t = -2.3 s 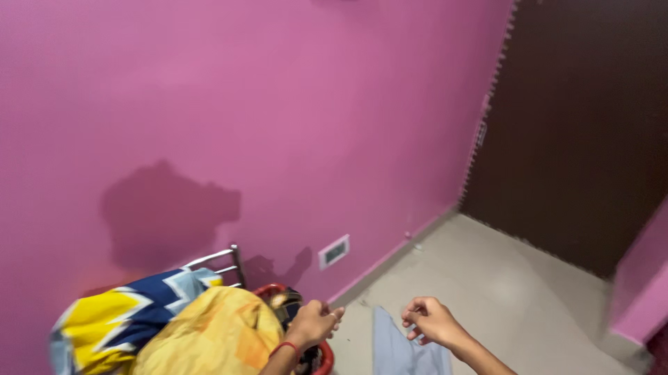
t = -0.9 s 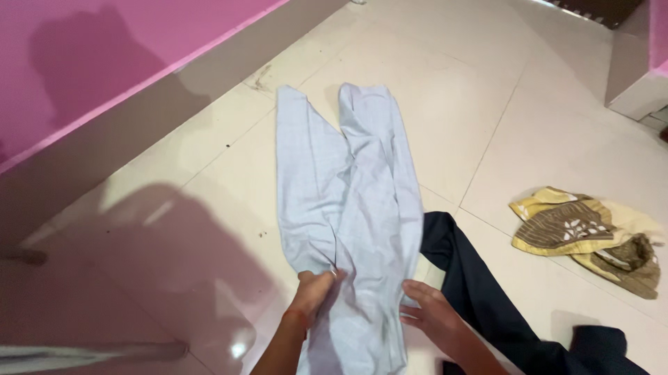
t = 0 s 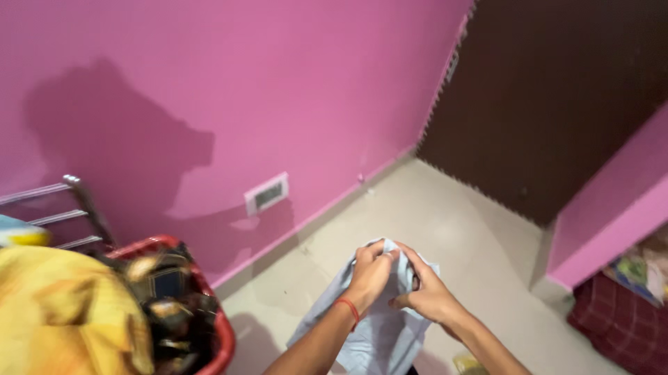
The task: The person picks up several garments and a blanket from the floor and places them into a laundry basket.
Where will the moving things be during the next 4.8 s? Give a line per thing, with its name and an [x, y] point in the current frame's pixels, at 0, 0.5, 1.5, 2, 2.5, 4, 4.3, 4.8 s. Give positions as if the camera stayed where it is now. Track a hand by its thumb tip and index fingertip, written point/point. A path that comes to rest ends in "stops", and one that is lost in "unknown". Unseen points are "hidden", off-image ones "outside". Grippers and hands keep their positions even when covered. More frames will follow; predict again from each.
light grey trousers: [376, 318] [307, 146] [50, 291] [12, 333] [60, 310] hidden hidden hidden
left hand: [391, 252]/[399, 256] outside/[317, 8] [4, 334]/outside outside outside outside outside outside
right hand: [395, 304]/[394, 248] [317, 60]/[330, 10] [71, 306]/[74, 277] [23, 321]/[24, 304] outside unknown

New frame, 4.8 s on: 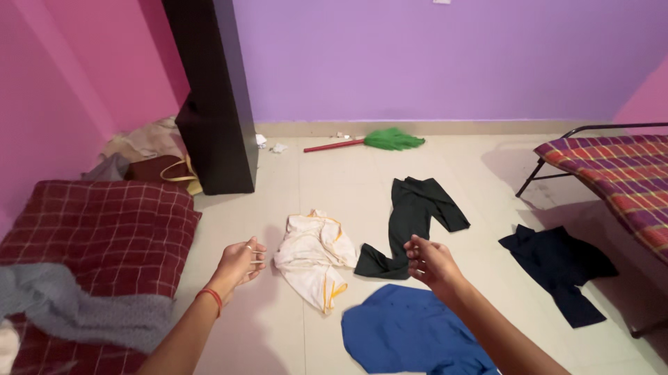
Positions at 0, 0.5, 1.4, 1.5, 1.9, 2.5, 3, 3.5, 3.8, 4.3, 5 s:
white cloth with yellow trim: [315, 256] [315, 256] [324, 240] [326, 244] [323, 249] [309, 233] [323, 254] [357, 254] [444, 353] hidden hidden
left hand: [254, 240]/[265, 253] [261, 205]/[261, 213] [308, 243]/[299, 237] [308, 248]/[297, 239] [301, 254]/[298, 249] [299, 222]/[300, 216] [299, 222]/[300, 219] [351, 198]/[358, 194] [452, 271]/[470, 267] outside unknown
right hand: [414, 237]/[410, 249] [366, 220]/[363, 229] [338, 266]/[353, 259] [333, 270]/[348, 258] [343, 269]/[346, 270] [337, 239]/[342, 238] [381, 282]/[390, 282] [443, 314]/[452, 319] outside unknown

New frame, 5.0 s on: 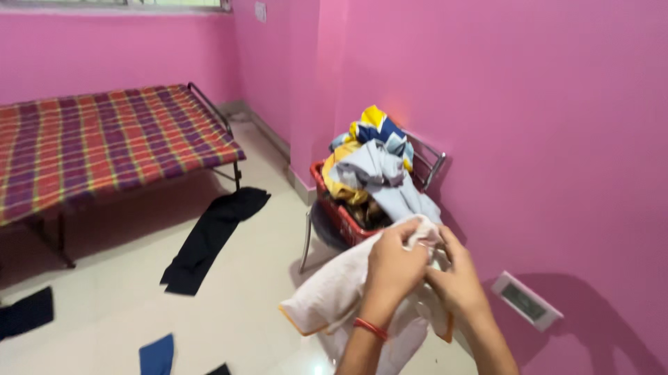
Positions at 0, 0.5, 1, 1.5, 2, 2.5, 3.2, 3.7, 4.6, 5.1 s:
white cloth with yellow trim: [360, 286] [446, 136] [389, 167] [395, 182] stops
left hand: [421, 243]/[423, 229] [366, 134]/[367, 136] [347, 135]/[347, 137] [307, 174]/[311, 177] [218, 284]/[223, 280] outside outside outside outside outside
right hand: [420, 264]/[427, 221] [479, 86]/[484, 69] [380, 187]/[375, 179] [359, 138]/[360, 146] [285, 168]/[297, 182] [296, 354]/[318, 367] outside outside outside outside

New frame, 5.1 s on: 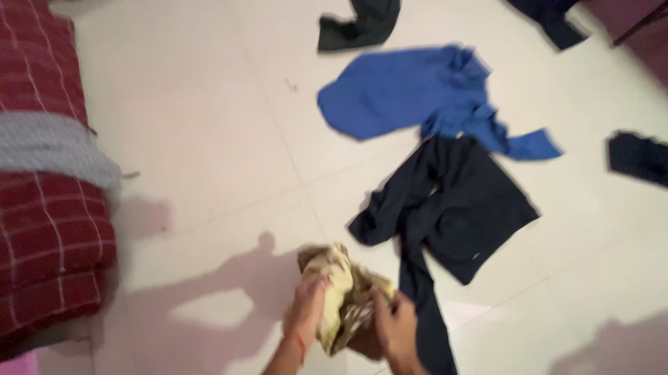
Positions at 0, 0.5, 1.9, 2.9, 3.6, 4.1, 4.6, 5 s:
yellow and brown patterned cloth: [347, 300] [453, 346] hidden hidden hidden hidden hidden hidden
left hand: [323, 278]/[330, 279] [434, 338]/[440, 326] unknown
right hand: [377, 291]/[377, 293] [470, 332]/[461, 322] unknown

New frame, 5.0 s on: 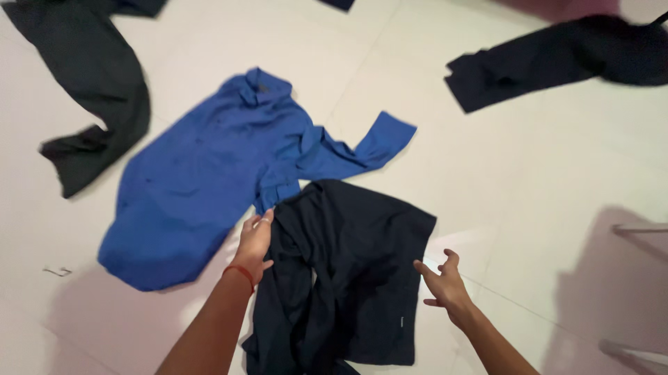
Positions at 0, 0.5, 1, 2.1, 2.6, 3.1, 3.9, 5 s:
black trousers: [344, 276] [348, 264] [351, 270] outside hidden hidden hidden hidden
left hand: [269, 212]/[260, 216] [297, 221]/[270, 228] [297, 241]/[292, 238] outside unknown
right hand: [416, 263]/[447, 250] [394, 252]/[425, 252] [395, 290]/[422, 292] unknown

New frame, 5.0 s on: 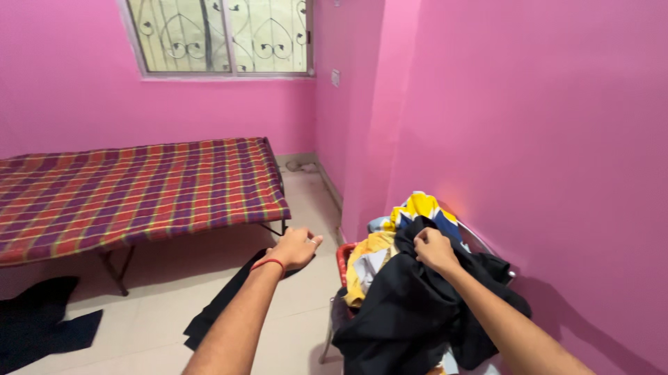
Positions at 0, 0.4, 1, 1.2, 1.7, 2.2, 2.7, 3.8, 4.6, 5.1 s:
left hand: [322, 238]/[313, 237] [170, 255]/[178, 267] outside outside outside outside outside outside outside unknown
right hand: [416, 240]/[417, 238] [346, 219]/[342, 234] [151, 271]/[147, 287] [76, 308]/[73, 325] outside outside outside outside outside outside

